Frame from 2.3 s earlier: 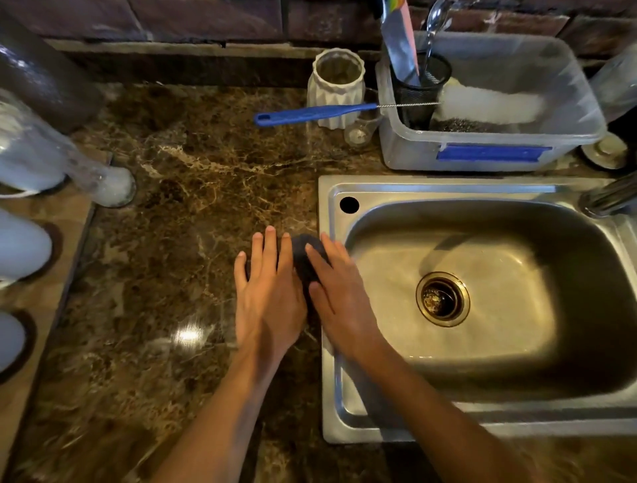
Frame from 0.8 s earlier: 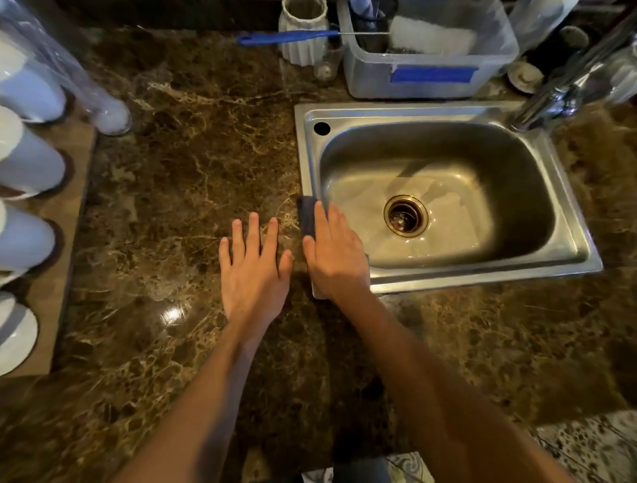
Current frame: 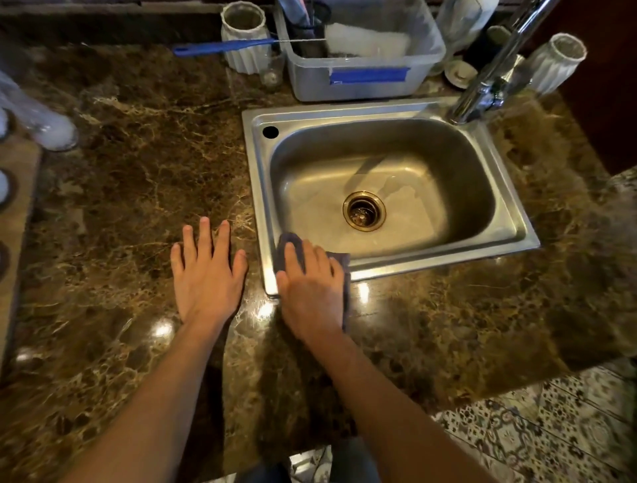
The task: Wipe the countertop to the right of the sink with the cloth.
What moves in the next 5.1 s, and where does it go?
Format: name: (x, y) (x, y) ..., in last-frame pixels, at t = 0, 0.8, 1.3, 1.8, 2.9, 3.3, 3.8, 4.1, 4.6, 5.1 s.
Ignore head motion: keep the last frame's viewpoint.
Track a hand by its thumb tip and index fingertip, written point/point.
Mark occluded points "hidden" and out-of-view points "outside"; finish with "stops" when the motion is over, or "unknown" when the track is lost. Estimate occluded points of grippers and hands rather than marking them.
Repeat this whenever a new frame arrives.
dark gray cloth: (313, 271) (441, 253) (385, 266) (399, 264) (508, 179) (506, 173) (523, 210) (491, 138) (531, 205) (530, 177)
left hand: (238, 251)/(219, 224) (308, 258)/(291, 241) (304, 260)/(288, 242) (305, 263)/(289, 246) (486, 225)/(456, 237) (479, 213)/(453, 234) (477, 213)/(454, 224) (480, 212)/(455, 222) (474, 207)/(454, 202) (560, 94)/(529, 70)
right hand: (287, 271)/(296, 249) (428, 252)/(423, 241) (374, 281)/(367, 257) (383, 277)/(378, 255) (501, 189)/(485, 179) (498, 182)/(481, 171) (516, 227)/(501, 207) (485, 148)/(471, 137) (522, 216)/(513, 195) (514, 183)/(511, 165)

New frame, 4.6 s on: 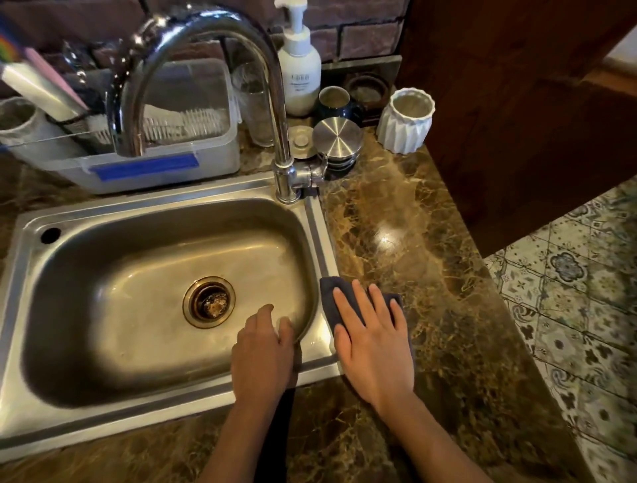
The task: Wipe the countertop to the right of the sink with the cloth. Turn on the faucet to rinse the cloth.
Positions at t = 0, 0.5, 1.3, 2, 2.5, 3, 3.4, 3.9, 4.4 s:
dark gray cloth: (360, 307) (362, 268) (362, 267) (196, 279) (188, 297) (194, 296) (182, 289) (176, 296) (171, 289)
left hand: (285, 315)/(273, 303) (341, 183)/(314, 153) (323, 232)/(308, 208) (169, 257)/(181, 264) (163, 270)/(166, 264) (180, 263)/(183, 264) (175, 267)/(174, 276) (147, 248)/(160, 251) (140, 254)/(150, 254)
right hand: (343, 326)/(343, 292) (337, 280)/(345, 252) (346, 267)/(341, 258) (201, 241)/(191, 247) (184, 253)/(178, 250) (185, 263)/(194, 252) (182, 241)/(176, 250) (226, 245)/(213, 242) (205, 304)/(185, 294)

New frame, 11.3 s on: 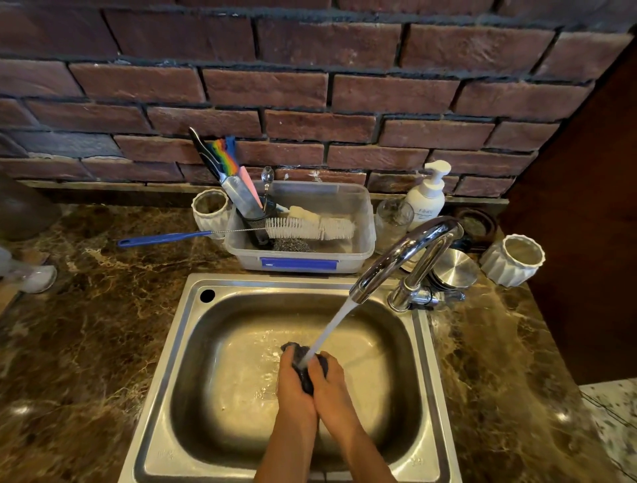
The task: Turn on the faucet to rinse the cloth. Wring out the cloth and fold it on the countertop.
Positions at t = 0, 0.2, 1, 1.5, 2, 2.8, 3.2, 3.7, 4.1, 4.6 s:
dark gray cloth: hidden hidden (312, 362) (313, 353) (315, 352) (317, 354) (322, 347) (325, 363) (328, 375) (322, 370)

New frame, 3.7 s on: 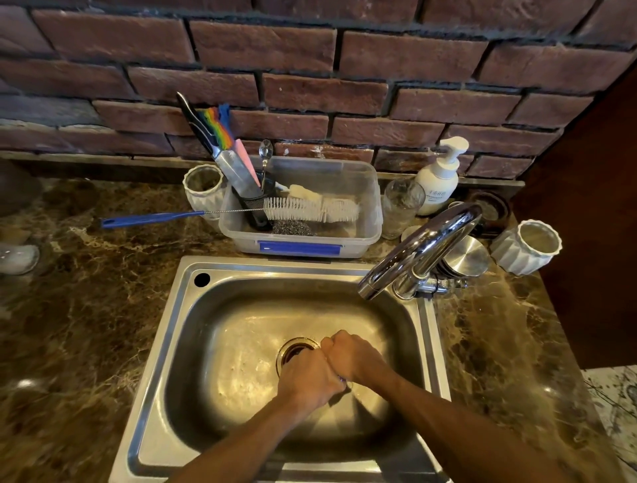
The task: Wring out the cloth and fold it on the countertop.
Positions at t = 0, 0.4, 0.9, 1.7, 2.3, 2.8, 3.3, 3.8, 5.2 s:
dark gray cloth: (328, 354) (330, 365) (324, 361) (313, 353) (271, 418) outside outside outside outside
left hand: (343, 377)/(335, 374) (348, 400)/(347, 373) (347, 380)/(345, 371) (329, 370)/(325, 353) (250, 415)/(274, 390) outside outside outside outside
right hand: (325, 338)/(331, 351) (325, 349)/(330, 346) (329, 346)/(330, 347) (336, 338)/(329, 337) (304, 430)/(308, 417) outside/(475, 469) outside outside outside

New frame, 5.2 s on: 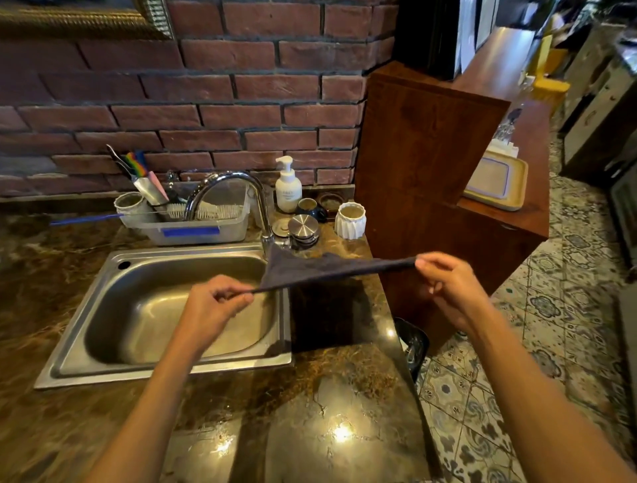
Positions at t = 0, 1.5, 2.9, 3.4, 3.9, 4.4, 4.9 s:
dark gray cloth: (328, 269) (329, 377) (329, 401) (331, 399) (328, 408) (324, 411) (329, 397)
left hand: (252, 301)/(255, 293) (273, 315)/(276, 309) (249, 444)/(252, 444) (308, 403)/(310, 370) (307, 425)/(285, 396) (306, 430)/(293, 391) (326, 434)/(324, 387)
right hand: (416, 266)/(412, 261) (364, 311)/(364, 306) (409, 430)/(403, 433) (353, 384)/(354, 364) (343, 386)/(353, 358) (332, 384)/(340, 356) (333, 355)/(346, 331)

